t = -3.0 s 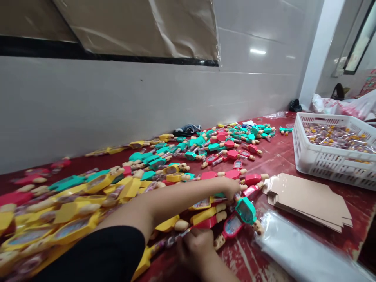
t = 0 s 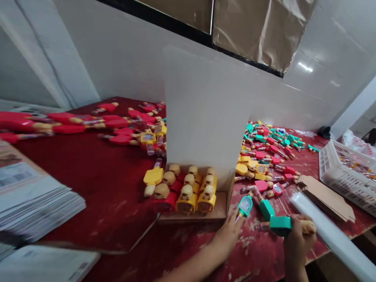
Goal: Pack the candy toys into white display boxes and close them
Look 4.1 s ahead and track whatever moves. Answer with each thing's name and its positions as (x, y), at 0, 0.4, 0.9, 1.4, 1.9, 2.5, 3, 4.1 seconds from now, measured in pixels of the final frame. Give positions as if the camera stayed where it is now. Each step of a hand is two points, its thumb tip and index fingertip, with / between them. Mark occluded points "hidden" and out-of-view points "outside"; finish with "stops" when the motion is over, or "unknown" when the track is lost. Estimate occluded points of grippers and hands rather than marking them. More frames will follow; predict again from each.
green candy toy: (281, 226) (250, 197) (222, 182) (225, 178) (228, 183) stops
green candy toy: (245, 206) (241, 200) (241, 200) (241, 200) (241, 200) (251, 214) (244, 195) (227, 184)
left hand: (234, 235)/(244, 220) (216, 187)/(219, 180) (210, 189)/(215, 186) (212, 185)/(218, 175) (217, 188)/(229, 177) (216, 189)/(229, 175) (216, 188)/(228, 173) (215, 189)/(234, 177)
right hand: (293, 214)/(296, 221) (261, 188)/(268, 193) (227, 178)/(229, 180) (223, 174)/(234, 155) (227, 181)/(238, 165) (243, 206)/(246, 201) (254, 189)/(263, 189) (222, 193)/(233, 176)

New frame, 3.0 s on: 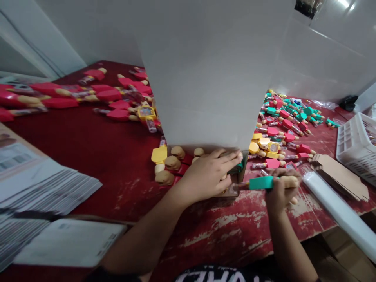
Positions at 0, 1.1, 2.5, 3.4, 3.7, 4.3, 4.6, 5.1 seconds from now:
green candy toy: (261, 183) (240, 173) (242, 174) (242, 174) (242, 174) (241, 174) (241, 173) (237, 171)
green candy toy: (280, 190) (280, 190) (281, 190) (272, 197) (272, 204) (244, 193) (241, 183) (236, 181)
left hand: (228, 174)/(241, 157) (227, 174)/(248, 162) (237, 170)/(245, 161) (242, 165)/(240, 163) (242, 165)/(242, 158) (236, 170)/(244, 159) (237, 170)/(244, 159) (147, 181)/(92, 136)
right hand: (272, 177)/(283, 178) (235, 178)/(248, 162) (287, 200)/(288, 193) (283, 183)/(281, 181) (288, 180)/(283, 190) (253, 186)/(259, 193) (248, 175)/(252, 180) (231, 174)/(241, 159)

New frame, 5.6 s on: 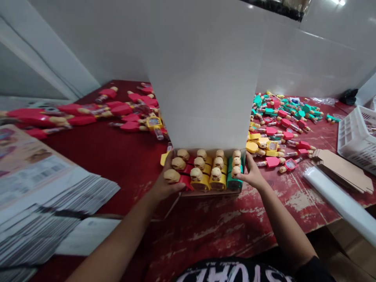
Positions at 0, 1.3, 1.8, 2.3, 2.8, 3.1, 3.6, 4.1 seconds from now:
white display box with printed lid: (207, 133) (259, 211) (261, 215) (261, 214) (263, 212) (263, 215) (260, 221) (258, 241)
left hand: (180, 172)/(177, 150) (247, 171)/(247, 184) (238, 215)/(232, 190) (240, 206)/(233, 189) (239, 210)/(228, 208) (236, 211)/(227, 214) (232, 170)/(230, 163) (254, 193)/(251, 188)
right hand: (234, 176)/(242, 150) (294, 201)/(289, 196) (288, 260)/(295, 213) (285, 240)/(294, 208) (291, 233)/(297, 245) (292, 237)/(302, 249) (306, 189)/(305, 194) (270, 200)/(275, 201)

